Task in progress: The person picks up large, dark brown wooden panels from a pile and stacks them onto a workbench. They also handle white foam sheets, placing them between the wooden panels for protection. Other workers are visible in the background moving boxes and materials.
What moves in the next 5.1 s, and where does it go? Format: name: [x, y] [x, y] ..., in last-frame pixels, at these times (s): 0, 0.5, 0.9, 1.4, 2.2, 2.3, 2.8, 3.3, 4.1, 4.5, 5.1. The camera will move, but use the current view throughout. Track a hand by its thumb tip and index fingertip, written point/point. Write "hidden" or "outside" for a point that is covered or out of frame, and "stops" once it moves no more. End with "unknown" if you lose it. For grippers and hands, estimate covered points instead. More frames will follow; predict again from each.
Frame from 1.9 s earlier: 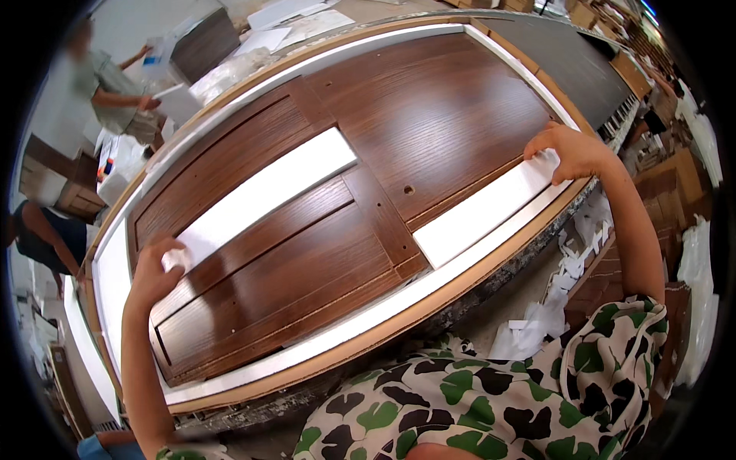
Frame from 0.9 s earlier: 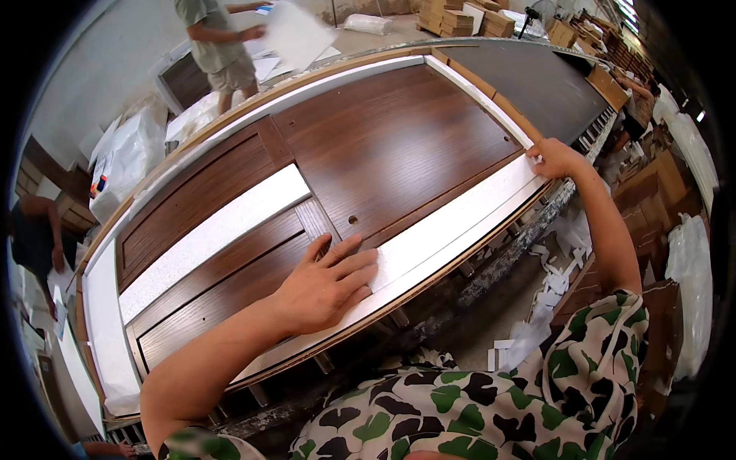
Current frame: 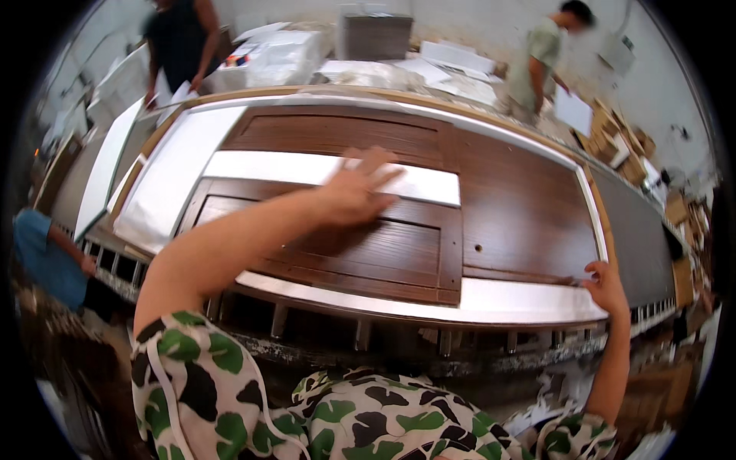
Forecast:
long white foam strip: [316, 169] [336, 170] [196, 143] stops
short white foam strip: [529, 301] [514, 271] stops
stack of dark brown wooden panels: hidden hidden hidden [73, 393] [73, 393] [73, 393] [81, 395] [83, 390] [85, 329] [118, 257] [228, 136]
left hand: [393, 207]/[399, 179] [259, 166]/[248, 148] [141, 222]/[140, 214] [216, 459]/[219, 458] [113, 441]/[115, 439] [107, 444]/[110, 443] [89, 430]/[94, 440] [86, 425]/[98, 439] [72, 381]/[79, 387] [60, 291]/[67, 306] [153, 144]/[150, 155]
right hand: [586, 285]/[589, 274] [444, 211]/[446, 180] [468, 180]/[465, 158] unknown

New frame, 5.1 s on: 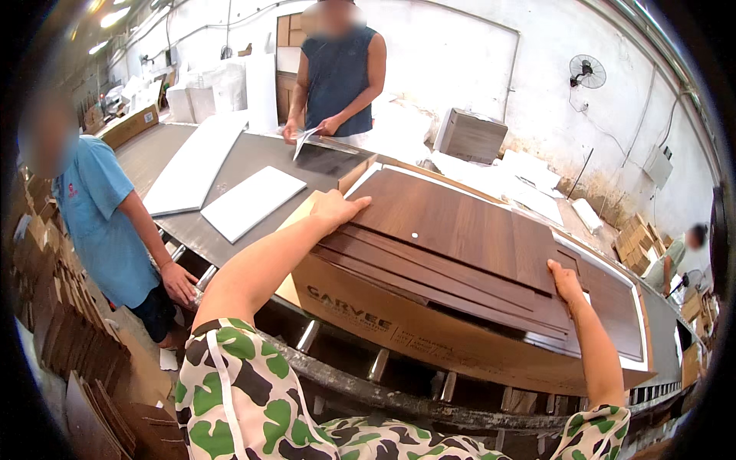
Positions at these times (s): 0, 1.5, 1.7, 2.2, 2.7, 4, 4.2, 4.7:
stack of dark brown wooden panels: [451, 236] [431, 236] [440, 239] [438, 235] [443, 238] [422, 234] [428, 231] [470, 232]
left hand: [368, 201]/[338, 207] [376, 222]/[354, 216] [378, 226]/[365, 220] [358, 214]/[341, 206] [366, 219]/[354, 203] [319, 211]/[310, 213] [335, 202]/[316, 209] [375, 197]/[364, 203]
right hand: [550, 260]/[548, 280] [516, 266]/[519, 276] [523, 267]/[526, 278] [516, 265]/[521, 273] [514, 259]/[517, 268] [515, 260]/[521, 268] [511, 255]/[515, 263] [532, 251]/[531, 260]

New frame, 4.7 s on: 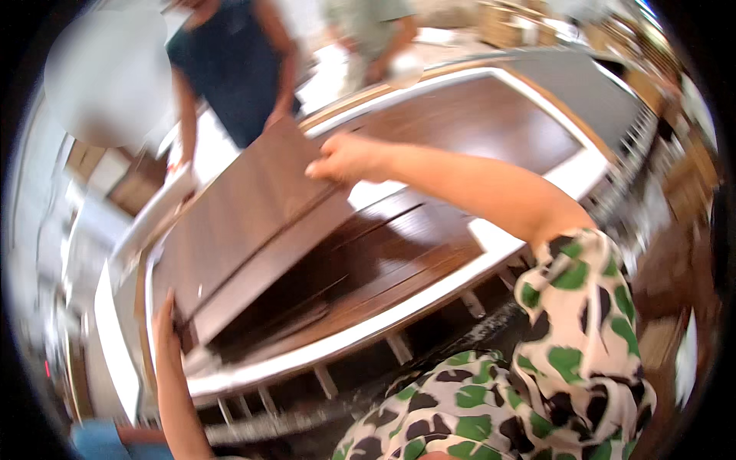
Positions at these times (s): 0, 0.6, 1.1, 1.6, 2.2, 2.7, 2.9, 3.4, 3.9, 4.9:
stack of dark brown wooden panels: [247, 224] [474, 136] [463, 153] [466, 149] [470, 148] [423, 220] hidden hidden hidden hidden
left hand: [171, 289]/[177, 293] [397, 168]/[395, 184] [411, 190]/[393, 220] [281, 263]/[279, 254] [272, 262]/[264, 248] outside outside outside outside outside
right hand: [312, 174]/[329, 176] [544, 124]/[551, 123] [512, 123]/[507, 115] [424, 245]/[412, 235] [418, 229]/[393, 212] [404, 271]/[373, 252] [398, 452]/[375, 440] outside [367, 457]/[361, 457] outside

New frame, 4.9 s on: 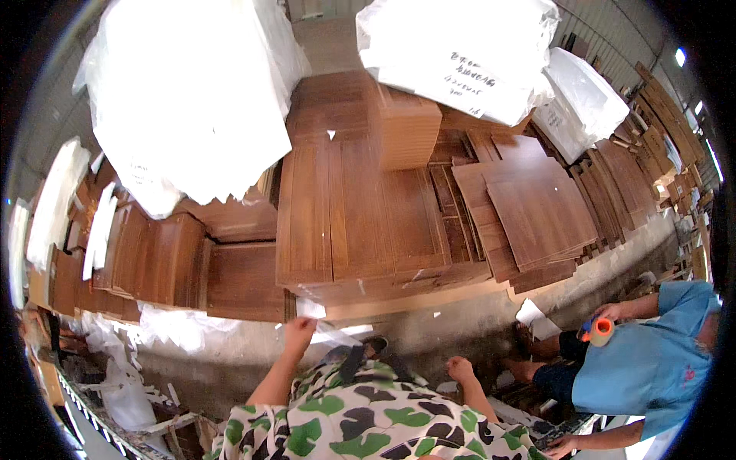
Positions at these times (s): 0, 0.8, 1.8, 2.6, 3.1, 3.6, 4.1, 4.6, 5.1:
left hand: [316, 322]/[315, 323] [290, 295]/[293, 292] [223, 324]/[223, 327] [297, 306]/[298, 305] [369, 287]/[369, 287] [461, 247]/[459, 246] [522, 236]/[524, 223] [519, 228]/[515, 211] [557, 206]/[555, 195]
right hand: [448, 364]/[451, 363] [397, 357]/[401, 358] [283, 442]/[284, 443] [334, 432]/[335, 432] [399, 408]/[401, 410] [481, 338]/[480, 339] [512, 326]/[510, 327] [570, 331]/[568, 335] [595, 309]/[594, 312]

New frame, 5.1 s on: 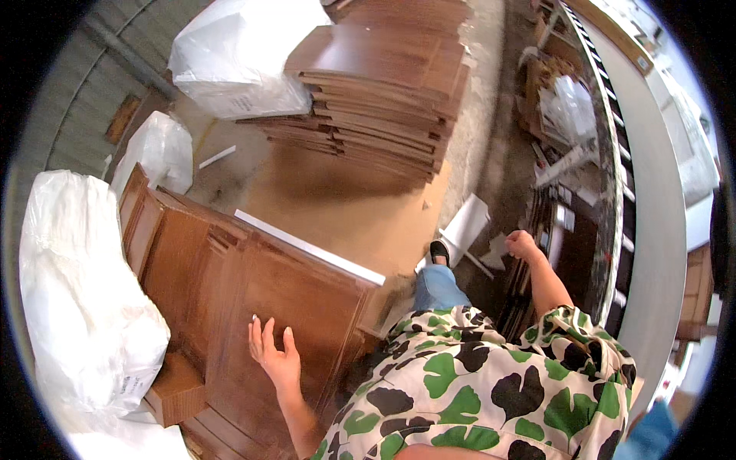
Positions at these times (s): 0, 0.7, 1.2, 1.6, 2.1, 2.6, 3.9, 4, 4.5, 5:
brown wooden panels with white dot: [379, 55] [379, 55] [385, 49] [392, 57] [388, 64] [401, 53] [378, 91] [380, 92] [382, 91] [415, 84]
brown wooden panels with white dot: hidden [423, 19] [423, 19] [423, 19] [423, 19] [423, 19] [423, 19] [443, 2] outside outside
left hand: [286, 332]/[271, 322] [393, 144]/[394, 152] [401, 91]/[402, 103] [389, 103]/[388, 109] [382, 106]/[379, 116] [415, 97]/[405, 103] [439, 110]/[432, 123] [439, 110]/[432, 124] [440, 107]/[435, 123] [451, 98]/[440, 112]
right hand: [507, 243]/[508, 244] [480, 126]/[481, 133] [447, 57]/[450, 46] [446, 76]/[449, 65] [446, 74]/[443, 62] [451, 42]/[449, 52] [464, 40]/[472, 40] [464, 40]/[470, 40] [473, 25]/[475, 30] [499, 12]/[493, 16]

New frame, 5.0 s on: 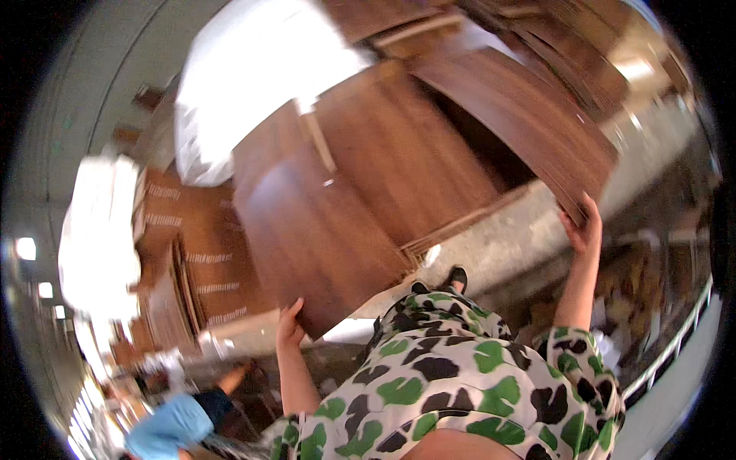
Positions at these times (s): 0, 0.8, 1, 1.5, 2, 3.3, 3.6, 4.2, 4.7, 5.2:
brown wooden panels with white dot: [316, 242] [321, 260] [316, 269] [290, 217] [294, 214] hidden hidden hidden hidden hidden
brown wooden panels with white dot: [523, 121] [279, 218] [305, 229] hidden hidden hidden hidden hidden hidden hidden
brown wooden panel with white labels: hidden hidden hidden hidden hidden hidden hidden [376, 408] [364, 413] [358, 425]
left hand: [299, 298]/[302, 291] [318, 288]/[329, 279] [297, 287]/[321, 264] [277, 282]/[275, 269] [235, 249]/[244, 236] [400, 390]/[404, 384] [424, 383]/[430, 390] [404, 404]/[408, 402] [391, 407]/[393, 405] [360, 411]/[367, 412]
right hand: [585, 196]/[574, 190] [407, 245]/[411, 225] [380, 277]/[379, 271] [405, 281]/[408, 286] [405, 394]/[403, 396] [367, 419]/[365, 423] [356, 402]/[354, 404] [328, 413]/[328, 409] [327, 409]/[327, 407] [334, 431]/[334, 428]

